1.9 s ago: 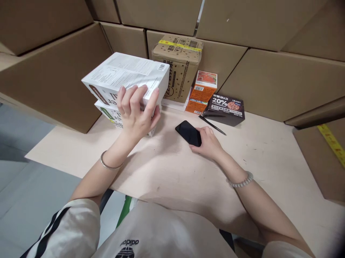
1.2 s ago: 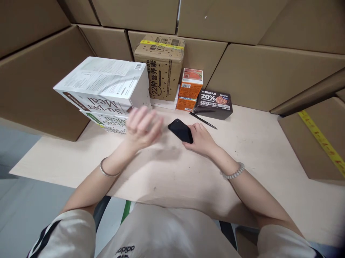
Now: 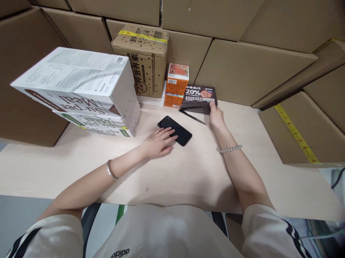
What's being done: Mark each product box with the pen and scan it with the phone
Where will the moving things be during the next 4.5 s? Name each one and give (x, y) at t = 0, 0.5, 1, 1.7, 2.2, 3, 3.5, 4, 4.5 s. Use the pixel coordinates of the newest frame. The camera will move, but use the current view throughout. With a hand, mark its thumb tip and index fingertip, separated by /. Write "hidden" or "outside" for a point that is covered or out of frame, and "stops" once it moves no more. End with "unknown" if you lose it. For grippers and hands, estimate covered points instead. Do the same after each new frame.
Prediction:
dark BUJI snack box: (198, 99) (210, 101) (183, 130) (182, 157) (180, 154) (182, 147) (179, 151) (178, 152) (178, 164)
left hand: (171, 147)/(177, 137) (172, 147)/(176, 137) (164, 138)/(164, 122) (163, 168)/(160, 147) (155, 159)/(159, 166) (167, 157)/(154, 119) (168, 159)/(157, 123) (168, 157)/(159, 128) (135, 134)/(163, 127)
right hand: (212, 99)/(206, 107) (229, 99)/(219, 99) (199, 141)/(195, 130) (192, 162)/(193, 144) (210, 141)/(191, 146) (186, 156)/(191, 142) (184, 157)/(189, 144) (183, 157)/(186, 144) unknown

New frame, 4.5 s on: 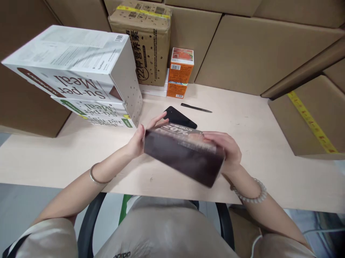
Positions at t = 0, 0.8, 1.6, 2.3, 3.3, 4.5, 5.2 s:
dark BUJI snack box: (183, 152) (183, 141) (177, 146) (185, 135) stops
black pen: (196, 108) (196, 108) (196, 108) (196, 108) (261, 124) (209, 156) (212, 113)
left hand: (137, 121)/(167, 115) (164, 138)/(163, 125) (163, 123)/(169, 127) (160, 137)/(167, 124) (170, 141)/(162, 115) (175, 159)/(160, 112) (170, 151)/(161, 113)

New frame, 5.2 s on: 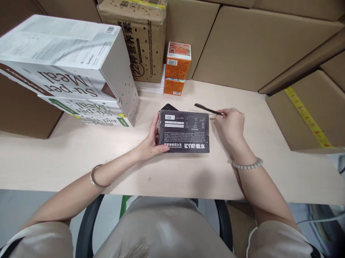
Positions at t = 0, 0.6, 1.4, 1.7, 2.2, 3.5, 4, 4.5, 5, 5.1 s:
black smartphone: (170, 108) (170, 108) (172, 113) (177, 116) (191, 107) hidden hidden (192, 116) (200, 103) (200, 104)
dark BUJI snack box: (184, 131) (188, 141) (187, 148) (186, 148) (183, 139) hidden hidden (167, 115) (166, 123) (164, 120)
black pen: (209, 110) (197, 109) (200, 130) stops
left hand: (168, 150)/(158, 110) (170, 154)/(161, 117) (163, 163)/(165, 118) (164, 158)/(166, 118) (162, 152)/(164, 113) unknown
right hand: (218, 117)/(214, 113) (206, 116)/(204, 112) (178, 127)/(175, 112) (187, 130)/(185, 116) (197, 122)/(194, 101) (186, 154)/(190, 111) (185, 156)/(187, 113) (190, 140)/(196, 101) (196, 117)/(203, 98) (197, 118)/(203, 99)

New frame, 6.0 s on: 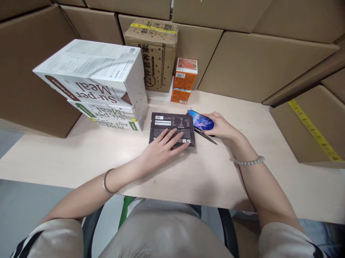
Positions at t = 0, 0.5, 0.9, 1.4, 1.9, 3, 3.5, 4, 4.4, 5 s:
dark BUJI snack box: (172, 130) (165, 136) (163, 137) (158, 151) (122, 145) (108, 141) stops
small orange Binking box: (185, 74) (185, 74) (185, 74) (185, 74) (185, 74) (185, 74) (186, 73) (188, 113) (184, 143) (188, 143)
left hand: (173, 150)/(188, 143) (173, 152)/(182, 146) (185, 175)/(191, 174) (191, 197)/(189, 195) (191, 198)/(190, 195) (175, 149)/(169, 153) (170, 143)/(164, 144) (178, 141)/(164, 121) (182, 156)/(172, 125) (177, 149)/(171, 126)
right hand: (201, 132)/(199, 116) (199, 132)/(198, 118) (175, 139)/(179, 125) (170, 156)/(176, 135) (132, 148)/(147, 130) (182, 93)/(196, 67) (176, 74)/(194, 56) (180, 131)/(206, 103) (198, 153)/(197, 132) (194, 149)/(192, 136)

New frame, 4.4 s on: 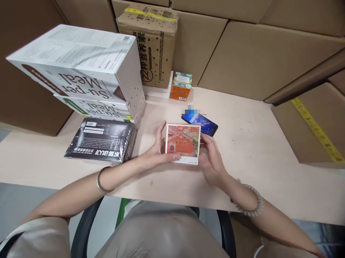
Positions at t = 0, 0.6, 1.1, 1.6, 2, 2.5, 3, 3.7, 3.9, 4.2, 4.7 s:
black pen: (195, 139) (195, 139) (195, 139) (195, 139) (195, 139) (195, 139) (195, 139) (199, 131) (242, 146) (253, 160) (258, 187)
small orange Binking box: (183, 143) (187, 144) (188, 145) (189, 149) (181, 138) (193, 146) (188, 152) (188, 152) (188, 153) (191, 157) (193, 159)
left hand: (180, 157)/(170, 124) (175, 149)/(169, 124) (178, 167)/(175, 134) (176, 179)/(172, 126) (180, 162)/(169, 129) (180, 174)/(178, 133) (181, 170)/(181, 135) (181, 169)/(181, 136) (182, 171)/(180, 132) (181, 168)/(193, 153) (183, 172)/(197, 160)
right hand: (198, 154)/(196, 131) (193, 149)/(191, 134) (212, 138)/(186, 132) (202, 157)/(192, 132) (199, 145)/(197, 123) (186, 161)/(213, 128) (207, 147)/(204, 128) (205, 146)/(208, 147) (212, 137)/(222, 141) (224, 142)/(228, 145) (200, 160)/(211, 167)

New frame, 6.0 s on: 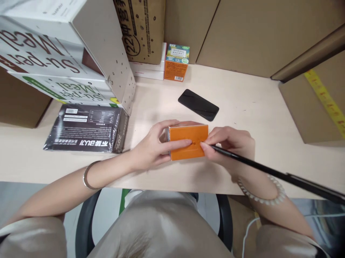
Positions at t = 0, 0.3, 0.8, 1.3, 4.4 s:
black smartphone: (198, 105) (198, 105) (198, 105) (197, 105) (197, 129)
black pen: (275, 173) (223, 150) (178, 144) (175, 142) (175, 142)
small orange Binking box: (188, 142) (181, 128) (167, 117) (163, 110) hidden
left hand: (178, 151)/(194, 140) (175, 145)/(172, 115) (171, 134)/(155, 104) (162, 124)/(147, 96) unknown
right hand: (200, 142)/(209, 150) (208, 126)/(205, 130) (198, 133)/(193, 132) (196, 119)/(206, 98) (193, 155)/(213, 118)

